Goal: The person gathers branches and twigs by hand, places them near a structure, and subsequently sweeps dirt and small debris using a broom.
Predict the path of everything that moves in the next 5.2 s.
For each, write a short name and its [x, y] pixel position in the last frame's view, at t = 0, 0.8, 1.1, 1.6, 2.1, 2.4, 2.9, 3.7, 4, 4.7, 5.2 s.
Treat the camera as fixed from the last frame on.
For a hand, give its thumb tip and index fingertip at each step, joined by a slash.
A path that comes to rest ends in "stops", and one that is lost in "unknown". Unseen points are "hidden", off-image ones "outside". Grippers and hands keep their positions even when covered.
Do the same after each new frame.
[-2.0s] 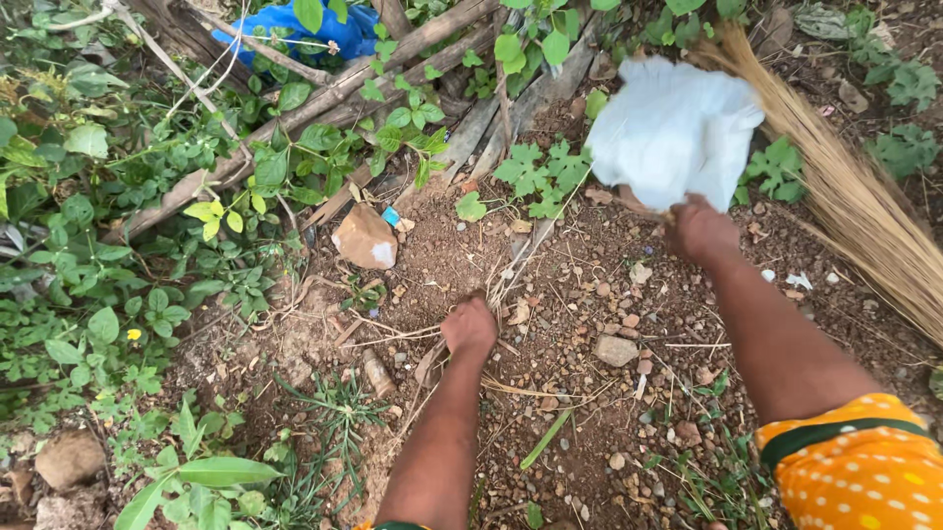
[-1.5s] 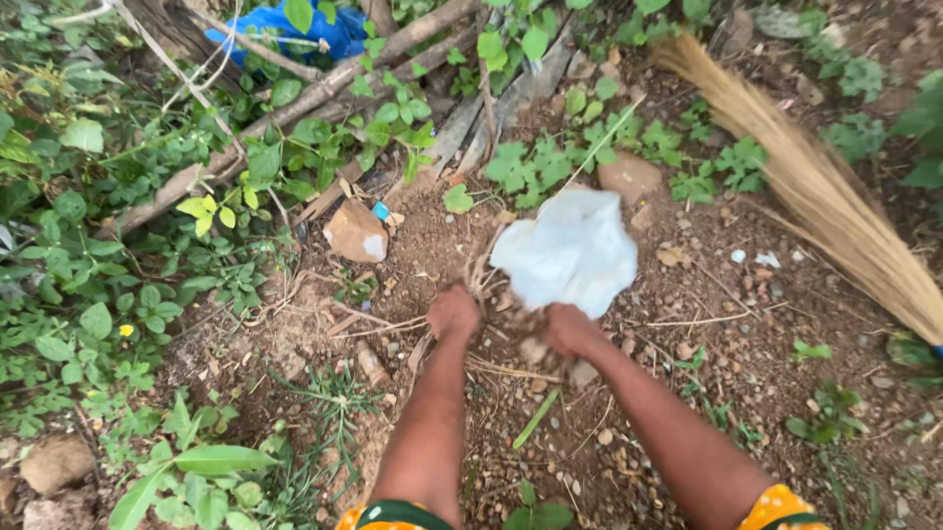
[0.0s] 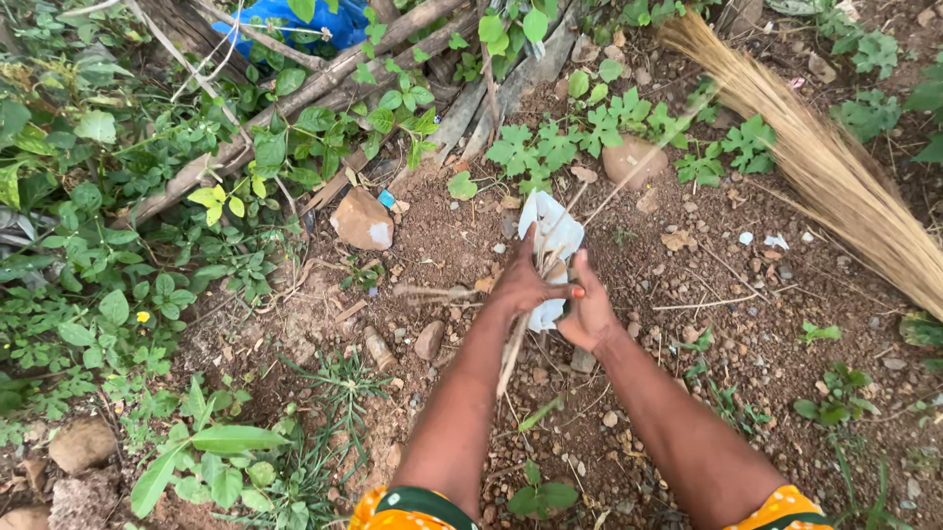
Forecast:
crumpled white plastic bag: [550, 247] [507, 247] [496, 258] [497, 270] [498, 269] [498, 268] [496, 272] [500, 266] [501, 266] [503, 265] [492, 277]
bundle of dry twigs: [539, 277] [486, 248] [471, 254] [476, 263] [479, 263] [477, 257] [477, 261] [479, 257] [480, 256] [483, 256] [467, 270]
left hand: [582, 297]/[525, 221] [506, 268]/[473, 226] [491, 269]/[448, 241] [499, 282]/[459, 253] [492, 284]/[457, 253] [490, 284]/[458, 252] [486, 286]/[455, 254] [497, 274]/[457, 250] [496, 276]/[458, 249] [493, 280]/[460, 250] [490, 291]/[448, 259]
right hand: [585, 255]/[554, 256] [751, 238]/[806, 221] [617, 253]/[643, 215] [601, 248]/[616, 217] [565, 227]/[573, 200] [591, 266]/[605, 238] [611, 221]/[625, 201] [576, 164]/[578, 143] [553, 167]/[569, 160] [545, 269]/[553, 245] [568, 278]/[586, 243]

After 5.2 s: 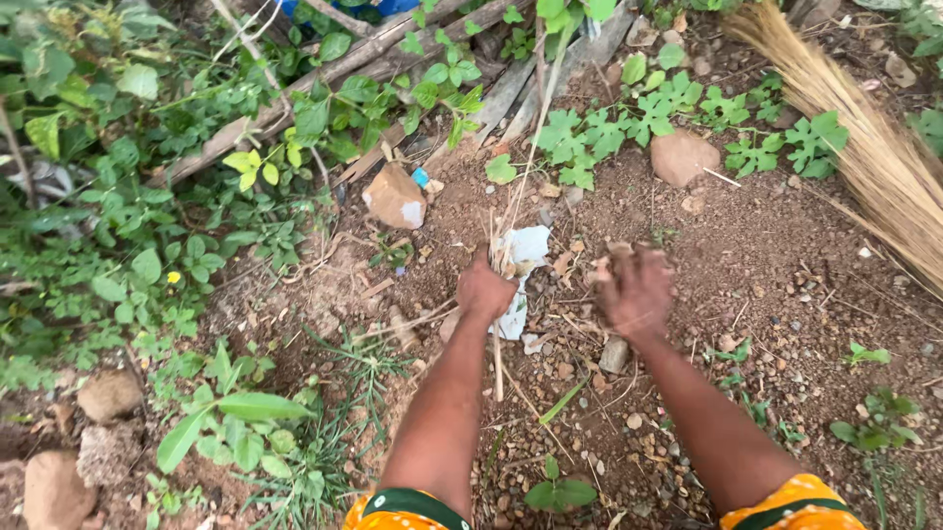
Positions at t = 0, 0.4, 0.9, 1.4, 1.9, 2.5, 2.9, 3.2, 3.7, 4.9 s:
crumpled white plastic bag: [523, 268] [471, 215] [468, 222] [461, 206] [476, 207] [457, 204] [471, 200] [462, 204] [464, 202] [479, 204]
bundle of dry twigs: [498, 259] [444, 221] [440, 227] [434, 217] [452, 216] [431, 216] [444, 211] [435, 216] [439, 215] [453, 212]
small grey stone: [614, 353] [614, 353] [663, 311] [661, 310] [661, 310] [661, 310] [661, 310] [677, 309] [677, 300] [677, 300]
left hand: [519, 283]/[479, 246] [473, 244]/[424, 209] [465, 252]/[422, 214] [457, 237]/[411, 198] [472, 240]/[431, 207] [455, 236]/[413, 208] [468, 233]/[423, 201] [461, 237]/[410, 203] [465, 234]/[420, 202] [478, 239]/[424, 200]
right hand: [601, 276]/[623, 242] [525, 373]/[512, 342] [587, 303]/[577, 284] [556, 311]/[545, 274] [541, 306]/[528, 263] [551, 232]/[567, 200] [520, 319]/[515, 296] [596, 286]/[606, 260] [515, 317]/[525, 271] [532, 341]/[547, 310]

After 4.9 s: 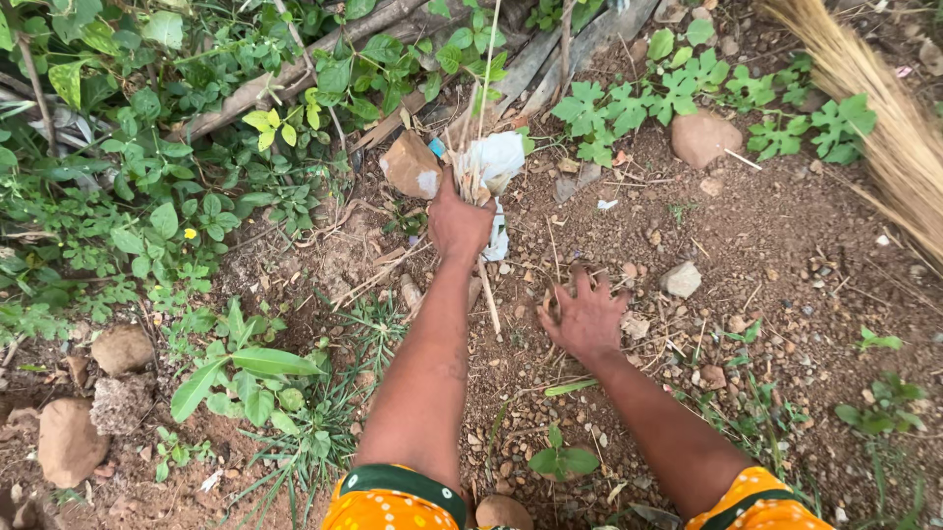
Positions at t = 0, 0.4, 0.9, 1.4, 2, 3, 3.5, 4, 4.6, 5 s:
crumpled white plastic bag: [497, 172] [493, 172] [488, 169] [524, 157] [559, 208] outside hidden hidden hidden hidden
bundle of dry twigs: [470, 180] [468, 184] [458, 180] [494, 155] [546, 140] hidden hidden hidden hidden hidden
handful of dry leaves and debris: [586, 283] [613, 282] [642, 271] [689, 174] [719, 102] hidden hidden hidden hidden hidden
left hand: [494, 208]/[442, 167] [492, 210]/[440, 169] [485, 206]/[432, 167] [531, 172]/[494, 143] [587, 165]/[529, 128] unknown
right hand: [542, 314]/[558, 284] [588, 312]/[597, 286] [634, 283]/[642, 252] [665, 175]/[682, 156] [707, 78]/[724, 49] unknown

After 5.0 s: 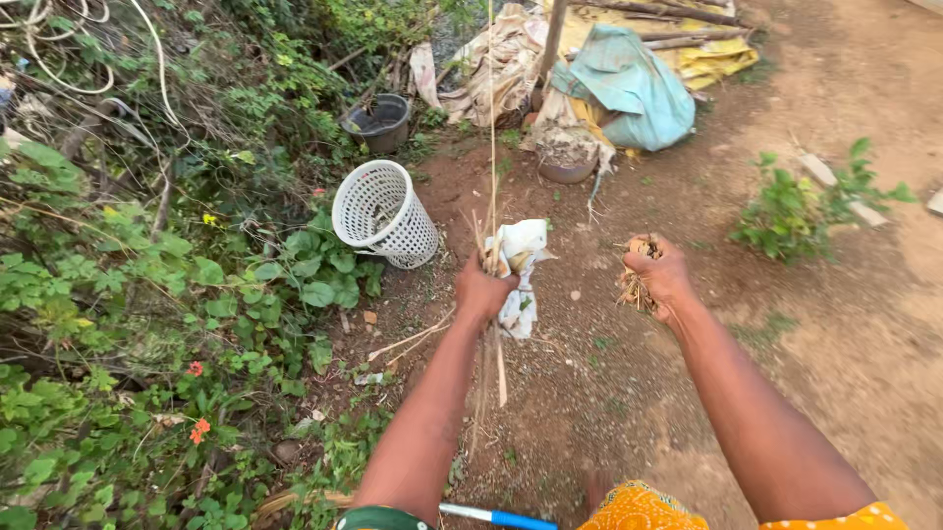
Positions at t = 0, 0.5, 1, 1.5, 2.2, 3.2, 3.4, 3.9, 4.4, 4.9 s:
crumpled white plastic bag: [520, 268] [474, 206] [386, 202] [350, 170] [320, 152] [375, 208] stops
bundle of dry twigs: [491, 259] [462, 156] [362, 140] [313, 97] [287, 64] hidden hidden hidden hidden hidden
handful of dry leaves and debris: [638, 271] [578, 147] [479, 100] [431, 67] [366, 38] hidden hidden hidden hidden hidden
left hand: [519, 281]/[488, 250] [490, 172]/[454, 148] [387, 146]/[346, 134] [336, 102]/[297, 91] [313, 62]/[283, 63] [326, 128]/[324, 126] [330, 121]/[316, 121] [308, 164]/[296, 169] [275, 259]/[255, 257] [271, 369]/[243, 375]
right hand: [625, 257]/[631, 243] [566, 140]/[568, 129] [466, 89]/[465, 81] [419, 61]/[419, 51] [352, 35]/[350, 30] [366, 102]/[364, 101] [361, 107]/[360, 103] [353, 153]/[352, 147] [335, 219]/[321, 217] [334, 311]/[324, 312]

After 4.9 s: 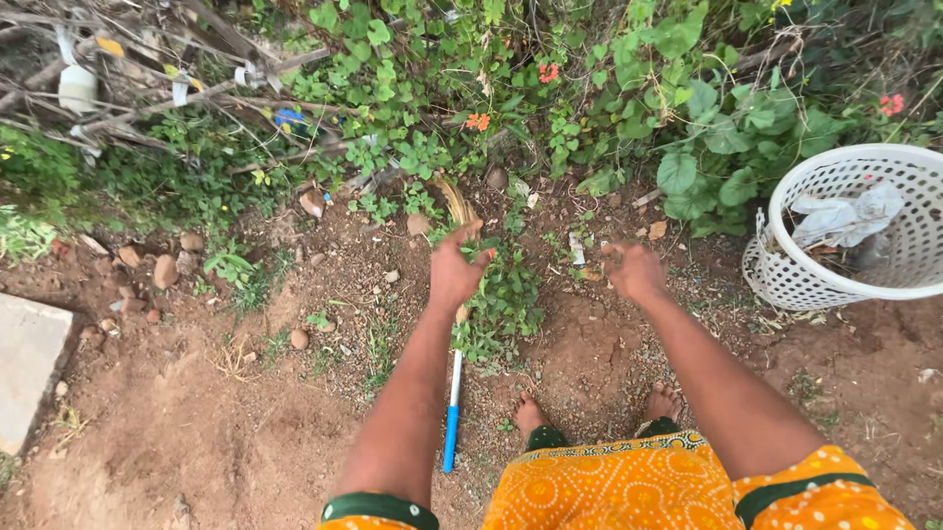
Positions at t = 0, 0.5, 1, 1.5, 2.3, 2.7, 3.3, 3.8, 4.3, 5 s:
white paper scrap with bits of litter: [576, 249] [576, 249] [576, 249] [577, 254] [642, 237] [618, 238] [568, 235] [562, 257] [625, 265] [589, 281]
orange dry leaf: [657, 230] [657, 230] [657, 230] [657, 230] [655, 223] hidden hidden hidden hidden [622, 286]
left hand: [489, 252]/[478, 219] [551, 270]/[543, 246] [565, 281]/[565, 263] [559, 255]/[559, 241] [567, 275]/[555, 247] [558, 271]/[561, 258] [550, 275]/[561, 256] [560, 282]/[557, 270] [560, 272]/[556, 269] [559, 282]/[559, 281]
right hand: [604, 268]/[603, 251] [619, 295]/[620, 280] [603, 301]/[602, 289] [570, 252]/[569, 232] [643, 242]/[650, 226] [621, 242]/[631, 225] [579, 236]/[563, 230] [574, 265]/[563, 252] [626, 273]/[632, 260] [600, 282]/[599, 277]

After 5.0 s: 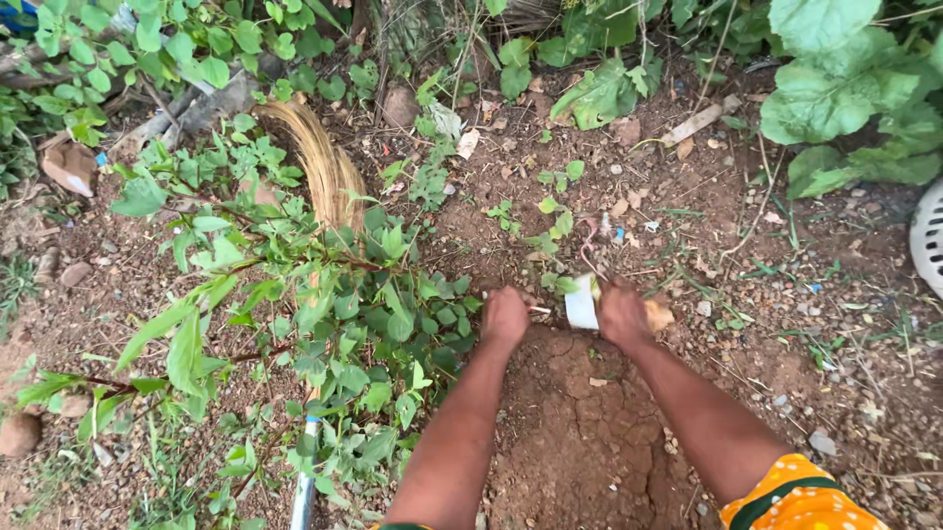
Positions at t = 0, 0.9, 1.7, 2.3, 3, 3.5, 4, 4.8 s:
white paper scrap with bits of litter: [584, 303] [733, 201] outside hidden hidden hidden hidden hidden
orange dry leaf: [657, 315] [649, 329] [649, 329] [649, 329] [649, 329] [649, 329] [634, 314] [660, 188]
left hand: [523, 309]/[524, 307] [678, 217]/[677, 212] outside [938, 143]/outside [602, 239]/[586, 209] [551, 309]/[521, 233] [571, 306]/[550, 227] [513, 261]/[524, 199]
right hand: [605, 304]/[603, 294] [683, 201]/[670, 213] outside outside [665, 230]/[665, 223] [625, 302]/[607, 279] [650, 319]/[627, 289] [682, 194]/[671, 183]

